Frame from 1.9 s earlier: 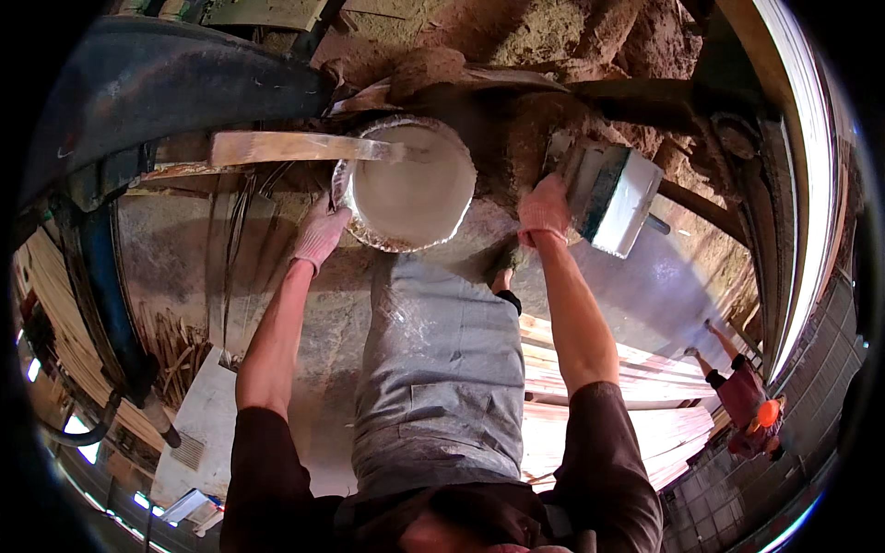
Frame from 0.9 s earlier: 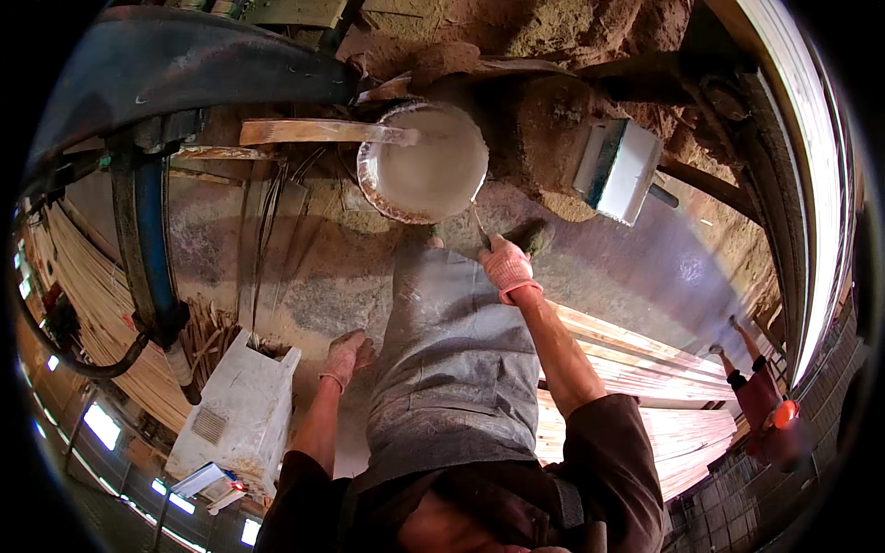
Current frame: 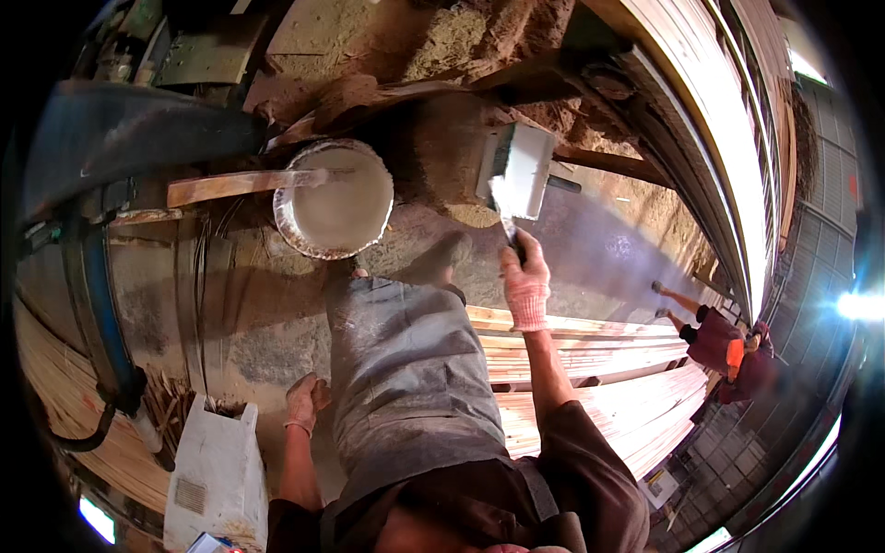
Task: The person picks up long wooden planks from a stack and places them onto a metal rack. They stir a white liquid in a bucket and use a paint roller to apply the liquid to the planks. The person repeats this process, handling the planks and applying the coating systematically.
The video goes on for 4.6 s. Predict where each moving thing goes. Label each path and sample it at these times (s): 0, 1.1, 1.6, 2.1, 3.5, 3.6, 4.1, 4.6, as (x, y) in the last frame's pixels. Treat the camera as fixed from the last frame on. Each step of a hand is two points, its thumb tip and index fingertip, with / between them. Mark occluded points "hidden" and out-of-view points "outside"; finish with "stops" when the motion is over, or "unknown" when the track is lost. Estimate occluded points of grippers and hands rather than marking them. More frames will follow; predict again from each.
teal glue roller with hopper: (521, 171) (521, 171) (521, 171) (514, 174) (772, 170) (769, 158) (730, 21) hidden
metal putty knife: (506, 218) (449, 239) hidden hidden hidden hidden hidden hidden
left hand: (311, 376)/(316, 386) (463, 254)/(465, 258) (457, 163)/(445, 165) (454, 340)/(459, 341) (565, 243)/(567, 240) (571, 214)/(574, 213) (491, 3)/outside outside
right hand: (499, 249)/(510, 232) (469, 289)/(473, 252) (589, 212)/(591, 199) (528, 192)/(523, 182) (763, 177)/(757, 174) (760, 168)/(755, 165) (728, 43)/(718, 42) outside

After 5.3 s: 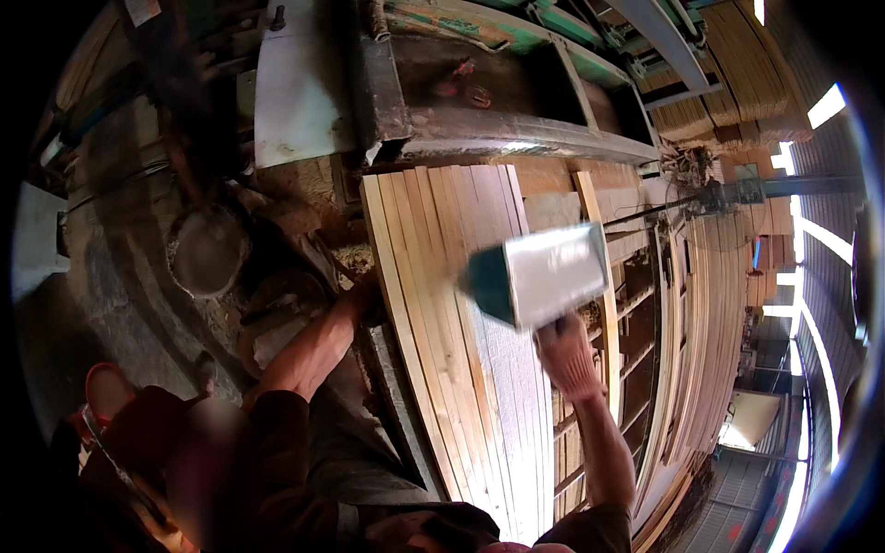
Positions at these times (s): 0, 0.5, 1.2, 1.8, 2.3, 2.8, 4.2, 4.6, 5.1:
teal glue roller with hopper: (539, 275) (531, 218) (498, 180) (508, 412) (445, 144) (449, 156) (558, 295) (528, 145) (555, 359)
left hand: (408, 226)/(439, 236) (379, 227)/(423, 242) (349, 224)/(405, 225) (362, 225)/(412, 228) (356, 225)/(405, 226) (355, 225)/(406, 229) (346, 229)/(393, 231) (329, 237)/(348, 237) outside/(519, 525)
right hand: (540, 309)/(542, 339) (531, 259)/(526, 285) (483, 229)/(490, 250) (501, 438)/(505, 438) (431, 201)/(444, 225) (444, 236)/(452, 232) (547, 325)/(542, 335) (509, 197)/(518, 193) (553, 404)/(551, 398)

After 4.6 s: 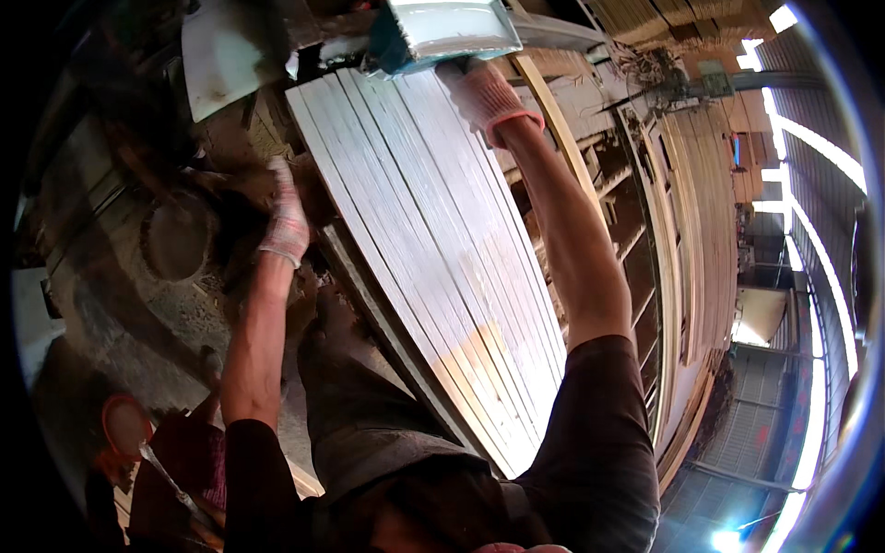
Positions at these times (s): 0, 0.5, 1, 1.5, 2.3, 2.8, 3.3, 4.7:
teal glue roller with hopper: (442, 28) (540, 242) (595, 444) (597, 484) (601, 519) (601, 528) (600, 534) (599, 545)
metal putty knife: hidden (545, 438) (532, 525) (522, 537) outside outside outside hidden
left hand: (270, 162)/(294, 167) (537, 467)/(545, 427) (531, 540)/(535, 520) (525, 543)/(522, 533) outside outside outside outside
right hand: (432, 73)/(444, 72) (545, 282)/(542, 277) (591, 460)/(591, 449) (591, 494)/(590, 487) (598, 524)/(598, 520) (601, 532)/(601, 530) (601, 537)/(602, 535) (599, 548)/(599, 546)

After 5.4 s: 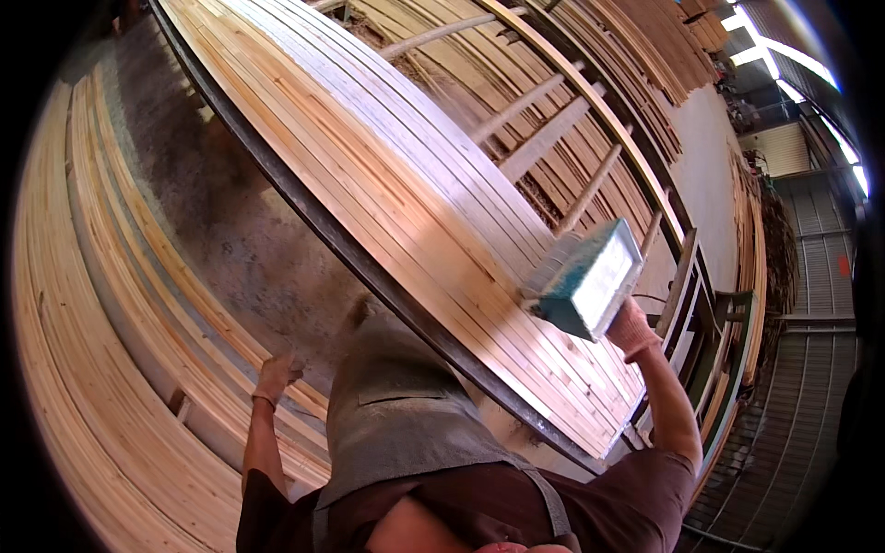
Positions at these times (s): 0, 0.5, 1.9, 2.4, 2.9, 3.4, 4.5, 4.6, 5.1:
teal glue roller with hopper: (589, 281) (572, 256) (476, 211) (543, 337) (628, 435) (596, 385) (650, 409) (641, 394) (651, 389)
metal putty knife: hidden hidden (351, 445) (372, 455) (394, 470) hidden (377, 455) (378, 454) (385, 461)
left hand: (292, 348)/(300, 361) (346, 431)/(350, 440) (373, 440)/(377, 450) (386, 452)/(388, 465) (424, 456)/(421, 467) (400, 425)/(396, 436) (392, 454)/(392, 467) (393, 456)/(393, 469) (404, 464)/(407, 474)
right hand: (592, 310)/(587, 290) (585, 296)/(589, 289) (511, 257)/(510, 244) (561, 379)/(558, 364) (636, 457)/(637, 444) (609, 423)/(611, 417) (646, 429)/(646, 418) (642, 415)/(641, 406) (649, 407)/(652, 396)

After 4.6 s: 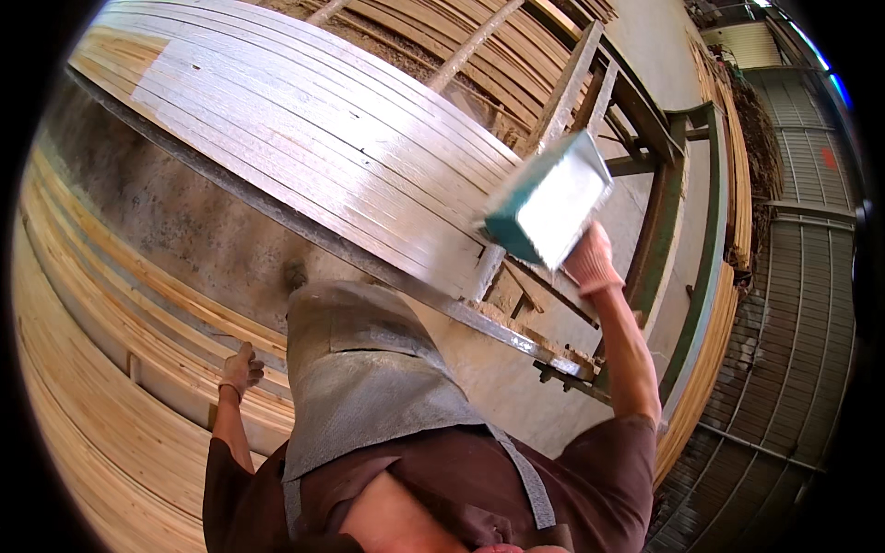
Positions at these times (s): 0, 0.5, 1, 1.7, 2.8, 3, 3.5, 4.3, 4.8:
teal glue roller with hopper: (549, 202) (571, 199) (557, 174) (579, 192) (537, 280) (475, 215) (303, 76) outside hidden
metal putty knife: (230, 339) (241, 349) hidden hidden (212, 345) (247, 331) (154, 269) hidden hidden
left hand: (249, 341)/(251, 358) (264, 350)/(274, 365) (260, 316)/(275, 322) (270, 333)/(281, 344) (245, 344)/(256, 357) (237, 322)/(250, 336) (151, 266)/(163, 269) (105, 229)/(107, 238) (70, 179)/(82, 182)
right hand: (561, 236)/(558, 224) (575, 227)/(577, 210) (567, 206)/(566, 189) (577, 221)/(575, 207) (533, 309)/(534, 287) (482, 265)/(476, 241) (317, 115)/(325, 115) (145, 5)/(147, 1) unknown

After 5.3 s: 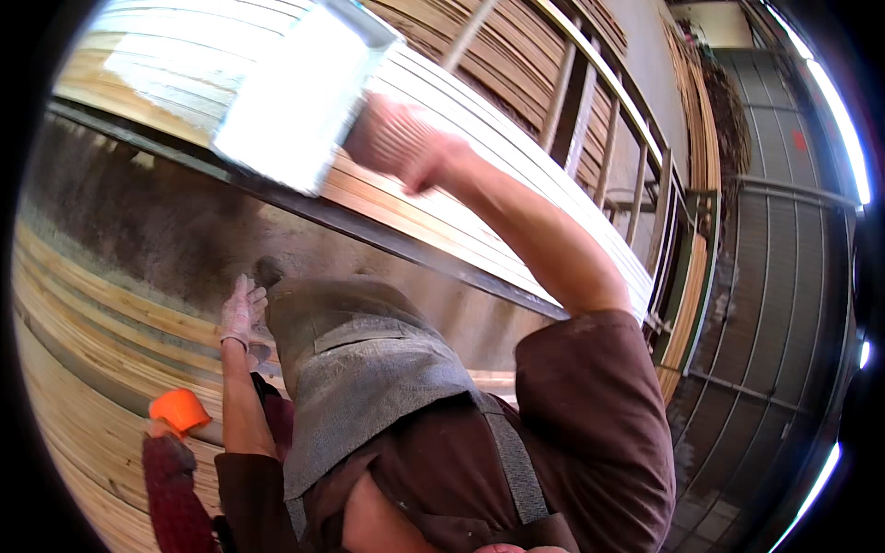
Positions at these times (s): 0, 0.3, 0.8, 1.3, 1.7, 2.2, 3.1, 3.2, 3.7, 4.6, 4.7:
teal glue roller with hopper: (304, 94) (546, 273) (603, 322) (560, 251) (432, 125) (541, 150) hidden hidden outside hidden hidden
metal putty knife: hidden hidden (280, 297) hidden hidden hidden hidden hidden (97, 280) hidden hidden
left hand: (242, 275)/(255, 283) (273, 283)/(280, 294) (267, 311)/(274, 327) (251, 339)/(250, 357) (206, 305)/(216, 316) (189, 343)/(201, 349) (86, 275)/(95, 289) (77, 269)/(85, 283) (97, 274)/(101, 289) (84, 227)/(88, 230) (65, 215)/(73, 220)
right hand: (381, 147)/(393, 133) (562, 302)/(556, 282) (606, 346)/(605, 337) (559, 283)/(558, 271) (445, 175)/(448, 171) (535, 189)/(535, 174) unknown

